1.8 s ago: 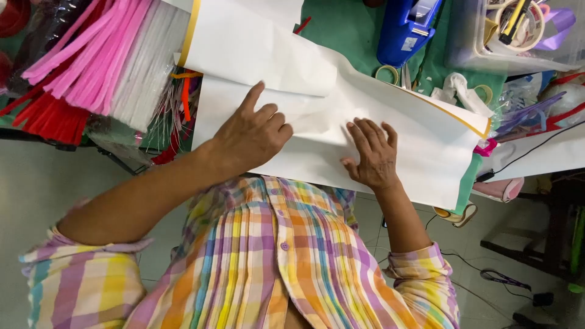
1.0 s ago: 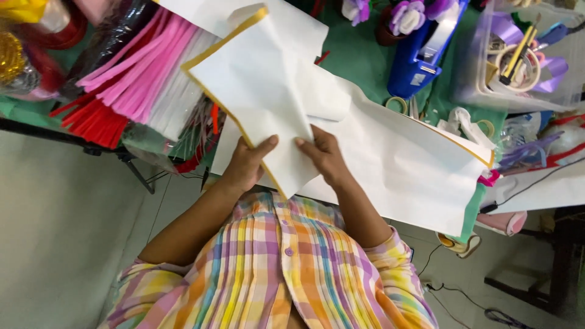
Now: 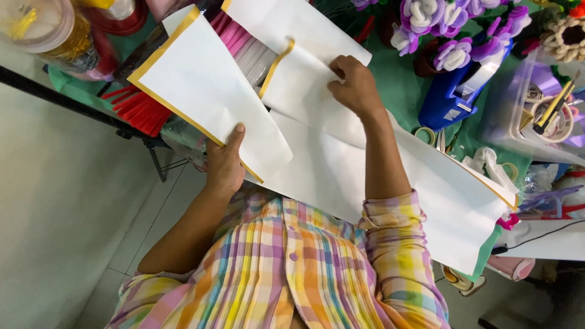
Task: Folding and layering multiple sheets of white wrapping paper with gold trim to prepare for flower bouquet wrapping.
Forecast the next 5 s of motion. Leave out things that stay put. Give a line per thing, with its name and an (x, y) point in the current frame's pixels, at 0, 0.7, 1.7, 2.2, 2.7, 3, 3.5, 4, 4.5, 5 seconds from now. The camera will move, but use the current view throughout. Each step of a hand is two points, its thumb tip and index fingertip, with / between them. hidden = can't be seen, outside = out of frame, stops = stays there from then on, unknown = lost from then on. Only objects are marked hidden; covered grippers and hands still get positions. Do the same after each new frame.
folded white paper sheet with gold corner trim: (208, 93) (266, 98) (276, 94) (275, 86) (257, 83) (262, 84) (277, 98) (307, 115) (278, 86) (240, 94)
folded white paper sheet with gold edge: (311, 96) (328, 76) (338, 88) (335, 85) (309, 87) (317, 58) (335, 66) (341, 73) stops
left hand: (241, 127)/(234, 114) (297, 134)/(299, 128) (302, 126)/(303, 117) (305, 127)/(308, 122) (296, 120)/(295, 108) (282, 118)/(281, 105) (290, 134)/(291, 115) (308, 143)/(312, 147) (293, 120)/(297, 104) (269, 131)/(266, 119)
right hand: (336, 87)/(335, 78) (355, 72)/(361, 65) (341, 105)/(345, 92) (339, 102)/(344, 96) (320, 96)/(321, 85) (339, 68)/(337, 59) (363, 62)/(371, 34) (342, 79)/(338, 81) (328, 132)/(323, 110) (301, 164)/(302, 161)

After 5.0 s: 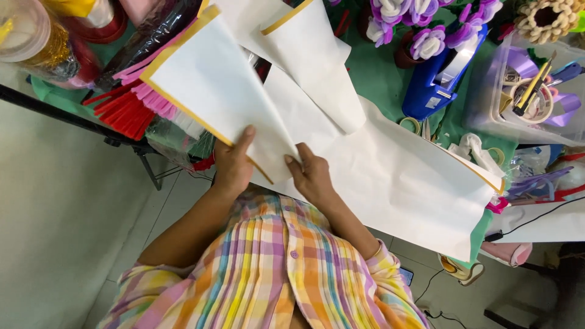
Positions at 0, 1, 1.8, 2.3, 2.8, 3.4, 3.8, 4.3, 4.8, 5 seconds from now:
folded white paper sheet with gold corner trim: (222, 93) (250, 96) (247, 88) (283, 100) (277, 97) (301, 113) (282, 112) (204, 98) (211, 96) (223, 85)
folded white paper sheet with gold edge: (317, 66) (317, 66) (317, 66) (317, 66) (317, 66) (317, 66) (317, 66) (306, 54) (316, 68) (352, 70)
left hand: (253, 127)/(250, 115) (266, 122)/(270, 122) (270, 115)/(272, 108) (284, 137)/(286, 139) (280, 134)/(284, 140) (297, 147)/(292, 165) (286, 144)/(284, 161) (229, 126)/(239, 141) (236, 120)/(240, 120) (247, 115)/(251, 115)
right hand: (288, 160)/(290, 157) (294, 155)/(292, 158) (303, 154)/(310, 140) (307, 150)/(308, 147) (308, 151)/(310, 158) (331, 137)/(331, 114) (338, 119)/(331, 108) (333, 52)/(344, 24) (350, 81)/(349, 73) (379, 96)/(384, 92)

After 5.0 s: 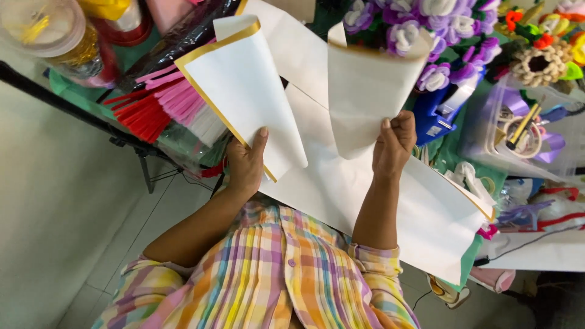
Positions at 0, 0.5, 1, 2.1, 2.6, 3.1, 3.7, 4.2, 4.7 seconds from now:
folded white paper sheet with gold corner trim: (245, 99) (294, 87) (330, 87) (262, 77) (266, 77) (300, 81) (311, 78) (331, 60) (345, 80)
folded white paper sheet with gold edge: (367, 96) (402, 125) (431, 128) (307, 84) stops
narrow folded white paper sheet with gold trim: (297, 53) (297, 53) (297, 53) (309, 45) (381, 56) (372, 106) (434, 127) (441, 133) (447, 122)
left hand: (265, 129)/(268, 128) (300, 126)/(301, 129) (326, 124)/(325, 129) (275, 105)/(282, 107) (280, 105)/(284, 100) (311, 110)/(313, 110) (314, 110)/(316, 112) (325, 98)/(325, 103) (346, 101)/(346, 105)
right hand: (388, 121)/(393, 118) (392, 139)/(395, 135) (401, 146)/(408, 143) (321, 48)/(324, 30) (406, 58)/(407, 65) (380, 141)/(381, 138) (415, 157)/(423, 158) (419, 162)/(426, 160) (426, 157)/(433, 155)

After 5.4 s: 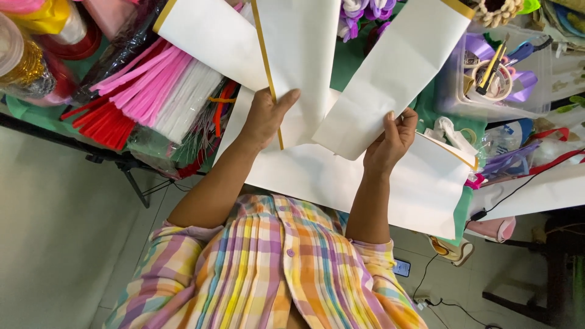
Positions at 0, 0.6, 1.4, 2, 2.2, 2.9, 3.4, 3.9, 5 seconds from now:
folded white paper sheet with gold corner trim: (297, 57) (290, 69) (270, 61) (275, 62) (275, 65) (315, 108) (318, 105) (295, 94) (318, 115)
narrow folded white paper sheet with gold trim: (393, 78) (369, 83) (303, 165) stops
left hand: (294, 93)/(297, 97) (285, 102)/(289, 104) (282, 71)/(288, 68) (282, 75)/(288, 73) (293, 92)/(294, 101) (317, 122)/(309, 135) (316, 115)/(307, 130) (294, 92)/(298, 102) (304, 118)/(297, 137)
right hand: (393, 113)/(399, 111) (380, 110)/(382, 102) (325, 132)/(322, 118) (336, 128)/(331, 133) (337, 133)/(332, 135) (357, 131)/(342, 113) (337, 130)/(331, 128) (330, 136)/(325, 139) (331, 141)/(318, 134)

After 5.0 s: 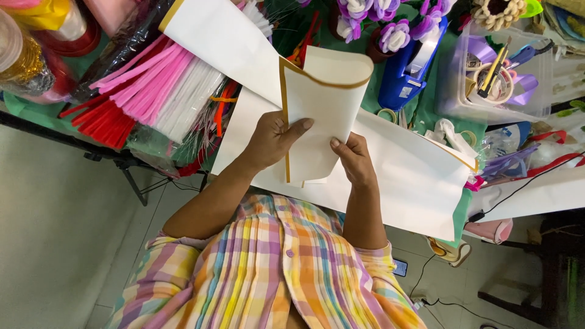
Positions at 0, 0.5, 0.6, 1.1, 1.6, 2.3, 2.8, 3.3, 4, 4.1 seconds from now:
folded white paper sheet with gold corner trim: (322, 114) (297, 89) (280, 78) (279, 83) (285, 85) (328, 91) (353, 109) (359, 107) (372, 95) (373, 100)
left hand: (309, 117)/(301, 137) (297, 102)/(294, 119) (281, 89)/(286, 97) (282, 86)/(287, 91) (290, 92)/(294, 91) (318, 118)/(310, 131) (318, 130)/(322, 120) (318, 136)/(320, 118) (290, 169)/(298, 142) (296, 173)/(298, 138)
right hand: (334, 141)/(321, 133) (336, 129)/(327, 119) (335, 135)/(330, 111) (336, 136)/(339, 111) (335, 132)/(336, 109) (347, 135)/(359, 105) (396, 97)/(399, 69) (424, 49)/(421, 50) (478, 59)/(469, 70) (473, 68)/(463, 79)

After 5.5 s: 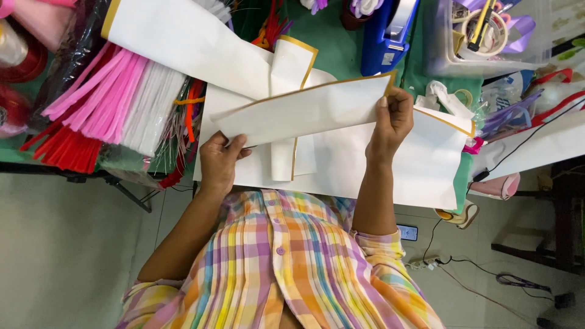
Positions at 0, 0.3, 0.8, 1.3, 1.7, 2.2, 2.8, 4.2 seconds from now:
folded white paper sheet with gold corner trim: (306, 110) (297, 111) (318, 101) (326, 130) (306, 126) (303, 122) (264, 90) (241, 98)
narrow folded white paper sheet with gold trim: (290, 78) (290, 78) (290, 78) (290, 78) (290, 78) (290, 78) (290, 78) (299, 120)
left hand: (243, 137)/(239, 131) (235, 134)/(232, 129) (254, 140)/(253, 135) (256, 152)/(223, 108) (287, 161)/(288, 152) (288, 152)/(285, 156) (274, 126)/(248, 142) (250, 125)/(247, 130)
right hand: (385, 97)/(389, 92) (390, 117)/(395, 85) (310, 123)/(318, 104) (315, 138)/(314, 129) (301, 150)/(301, 142) (347, 104)/(337, 74) (360, 72)/(357, 37) (330, 111)/(325, 105)

